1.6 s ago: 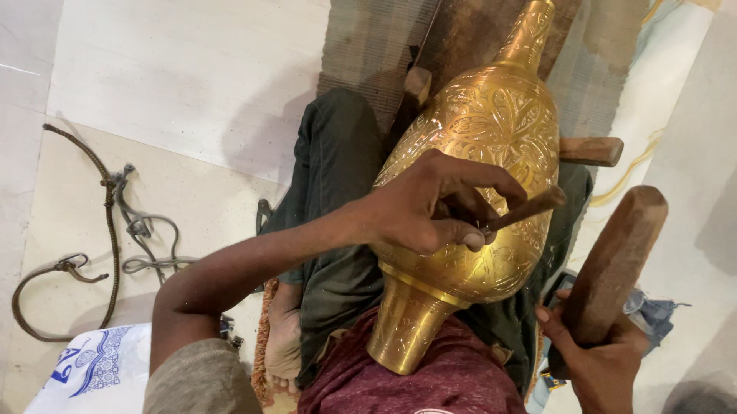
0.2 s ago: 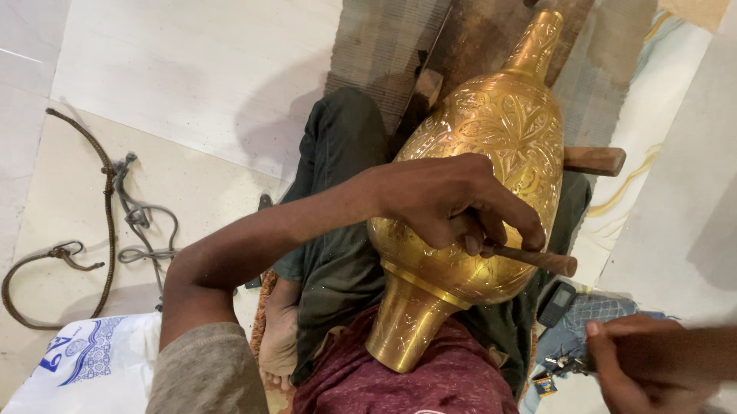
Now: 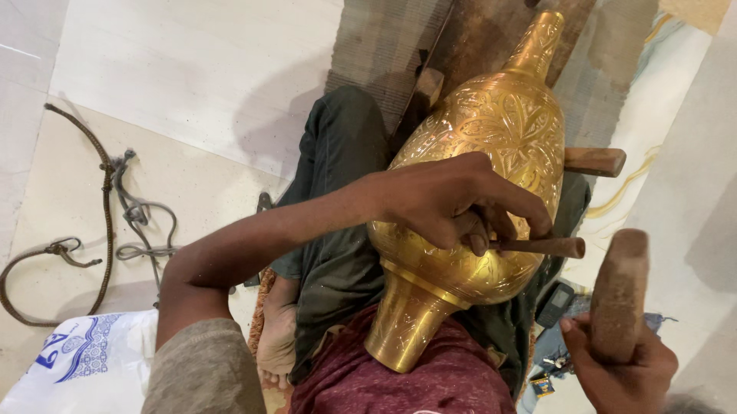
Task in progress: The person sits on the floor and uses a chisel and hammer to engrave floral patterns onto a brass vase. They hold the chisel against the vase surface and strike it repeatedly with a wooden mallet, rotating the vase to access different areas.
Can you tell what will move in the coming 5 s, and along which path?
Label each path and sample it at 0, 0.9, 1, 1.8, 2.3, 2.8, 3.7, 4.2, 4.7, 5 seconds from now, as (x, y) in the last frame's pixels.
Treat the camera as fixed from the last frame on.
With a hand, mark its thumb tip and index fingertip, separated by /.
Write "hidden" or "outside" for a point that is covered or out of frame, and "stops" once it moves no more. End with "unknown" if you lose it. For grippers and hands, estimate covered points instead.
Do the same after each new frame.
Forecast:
metal chisel: (538, 246) (537, 264) (537, 260) stops
wooden mallet stick: (618, 299) (663, 335) (681, 355) (622, 319) (628, 308) (655, 317) (625, 311) (595, 299) (592, 304) (597, 296)
left hand: (480, 242)/(548, 238) (486, 250)/(540, 254) (483, 250)/(536, 253) (482, 247)/(540, 251) (480, 248)/(537, 254) (476, 245)/(536, 249) (483, 246)/(547, 249) (479, 242)/(547, 246) (483, 243)/(548, 248) (485, 248)/(546, 252)
right hand: (569, 325)/(582, 324) (593, 347)/(614, 323) (593, 333)/(615, 337) (612, 345)/(627, 325) (596, 331)/(622, 319) (601, 326)/(618, 331) (589, 340)/(610, 321) (587, 352)/(601, 340) (575, 341)/(594, 323) (581, 328)/(604, 326)

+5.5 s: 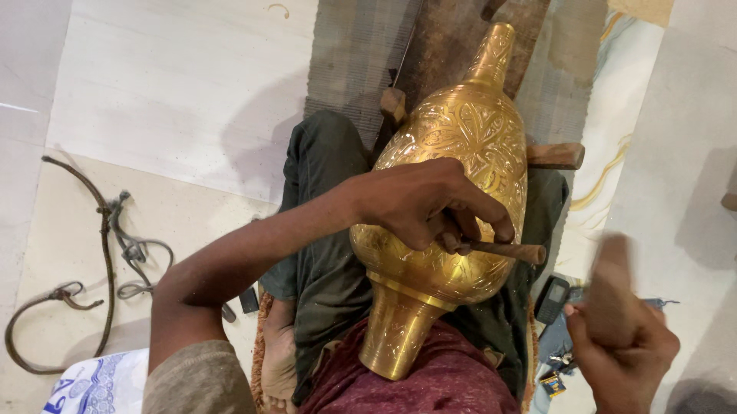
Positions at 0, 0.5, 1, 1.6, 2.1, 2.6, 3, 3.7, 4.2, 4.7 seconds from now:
wooden mallet stick: (610, 293) (601, 293) (667, 325) (563, 274) (578, 278) (573, 287) (621, 308) (666, 318) (655, 317) (664, 311)
left hand: (448, 241)/(506, 238) (457, 241)/(514, 239) (451, 238)/(511, 235) (450, 238)/(507, 235) (445, 237)/(504, 236) (453, 241)/(512, 232) (449, 237)/(509, 232) (440, 237)/(504, 232) (440, 238)/(505, 230) (450, 236)/(508, 222)
right hand: (565, 309)/(584, 298) (567, 313)/(593, 298) (569, 311)/(582, 316) (563, 316)/(571, 308) (563, 308)/(584, 315) (560, 316)/(576, 301) (566, 304)/(580, 307) (571, 296)/(591, 293) stops

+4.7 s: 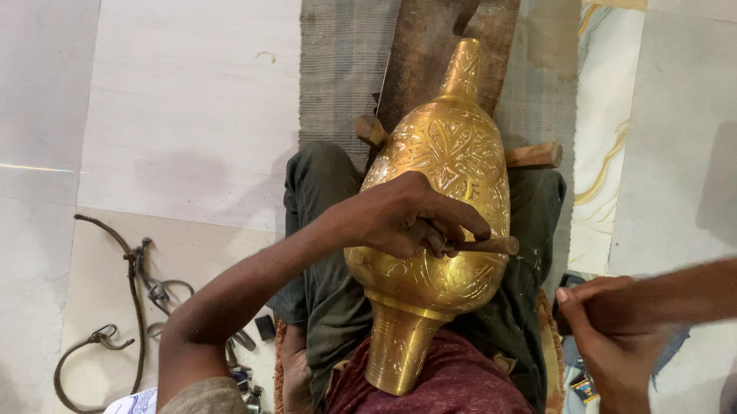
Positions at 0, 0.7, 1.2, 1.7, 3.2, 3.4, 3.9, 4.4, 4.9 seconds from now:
metal chisel: (484, 245) (484, 242) (483, 238) (424, 231) (409, 230) (411, 233) (419, 240) (422, 244) (430, 239)
wooden mallet stick: (668, 299) (663, 289) (657, 292) (559, 297) (397, 156) (411, 184) (447, 197) (463, 210) (474, 189)
left hand: (432, 246)/(483, 227) (442, 247)/(486, 227) (442, 243)/(483, 223) (421, 255)/(425, 219) (402, 268)/(401, 223) (401, 266)/(401, 220) (400, 266)/(407, 223) (400, 267)/(415, 229) (406, 274)/(420, 227)
right hand: (569, 292)/(587, 291) (569, 288)/(587, 288) (570, 283)/(588, 286) (474, 348)/(489, 333) (542, 240)/(532, 202) (534, 245)/(530, 211) (583, 272)/(562, 230) (585, 282)/(566, 244) (586, 287)/(567, 244)

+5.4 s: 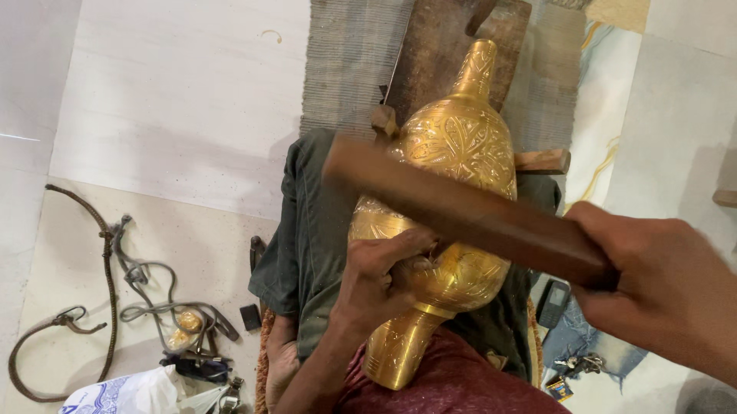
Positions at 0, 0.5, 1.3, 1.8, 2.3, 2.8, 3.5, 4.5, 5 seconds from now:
metal chisel: (438, 250) (439, 250) (410, 245) hidden hidden hidden (416, 238) (504, 302) (503, 299)
wooden mallet stick: (470, 214) (478, 211) (422, 188) (417, 231) (416, 239) (413, 234) (624, 242) (639, 354) (654, 369)
left hand: (415, 274)/(434, 231) (412, 269)/(435, 239) (395, 253)/(409, 230) (391, 261)/(405, 241) (393, 267)/(405, 252) (394, 272)/(407, 246) (418, 265)/(420, 230) (477, 302)/(510, 296) (472, 303)/(509, 292)
right hand: (561, 282)/(566, 246) (575, 296)/(572, 253) (559, 268)/(545, 225) (550, 271)/(543, 220) (557, 271)/(544, 227) (564, 284)/(548, 234) (523, 279)/(537, 281) (565, 339)/(574, 359) (573, 342)/(581, 357)

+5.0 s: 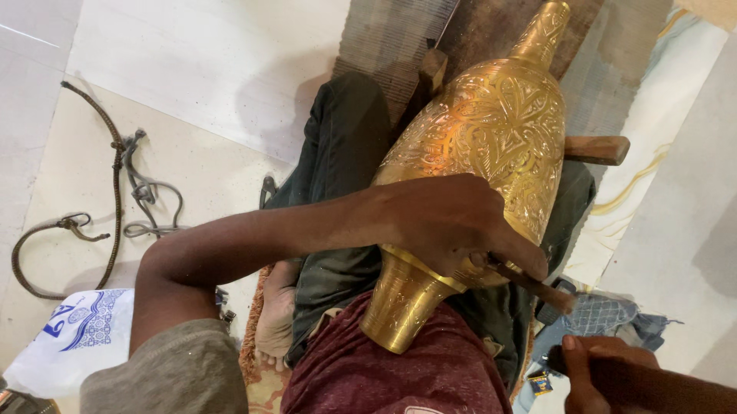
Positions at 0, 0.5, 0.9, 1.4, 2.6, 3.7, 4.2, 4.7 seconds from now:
wooden mallet stick: (656, 388) (607, 353) (644, 382) (660, 383) (594, 336) (590, 349) (640, 391) (598, 359)
left hand: (496, 283)/(541, 279) (485, 275)/(534, 277) (479, 272)/(536, 278) (482, 271)/(540, 274) (497, 281)/(535, 276) stops
right hand: (575, 345)/(580, 361) (595, 337)/(600, 342) (581, 341)/(597, 346) (574, 337)/(601, 342) (567, 333)/(586, 337) (567, 347)/(574, 357) (574, 353)/(580, 370) (586, 351)/(591, 369)

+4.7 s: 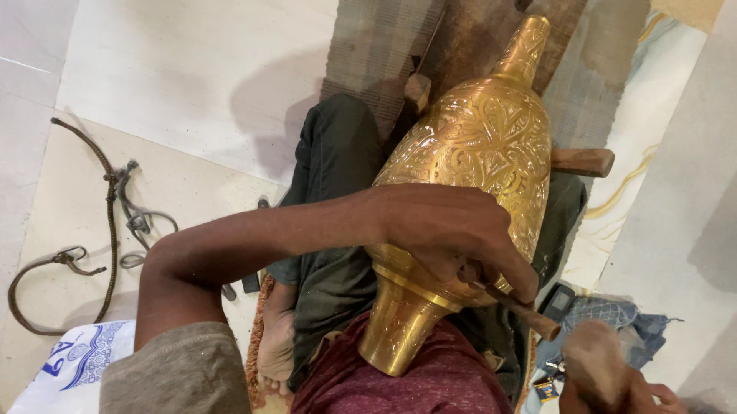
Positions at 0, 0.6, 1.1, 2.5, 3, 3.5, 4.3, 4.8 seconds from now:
metal chisel: (519, 309) (517, 317) (511, 318) (577, 236) (532, 256) (536, 307) (552, 289) (526, 326)
wooden mallet stick: (597, 366) (589, 380) (583, 407) (573, 410) (556, 291) (570, 331) (566, 322) (586, 338)
engraved brass vase: (462, 185) (462, 185) (462, 185) (462, 185) (471, 196) (479, 200) stops
left hand: (489, 302)/(523, 306) (476, 298)/(524, 310) (468, 288)/(512, 320) (519, 243)/(579, 239) (487, 299)/(536, 246) (470, 291)/(539, 292) (489, 303)/(565, 286) (485, 288)/(539, 316)
right hand: (584, 358)/(591, 376) (571, 365)/(579, 377) (575, 373)/(573, 383) (510, 366)/(513, 367) (493, 336)/(507, 319) (495, 348)/(514, 342) (486, 362)/(500, 347) (507, 362)/(526, 358)

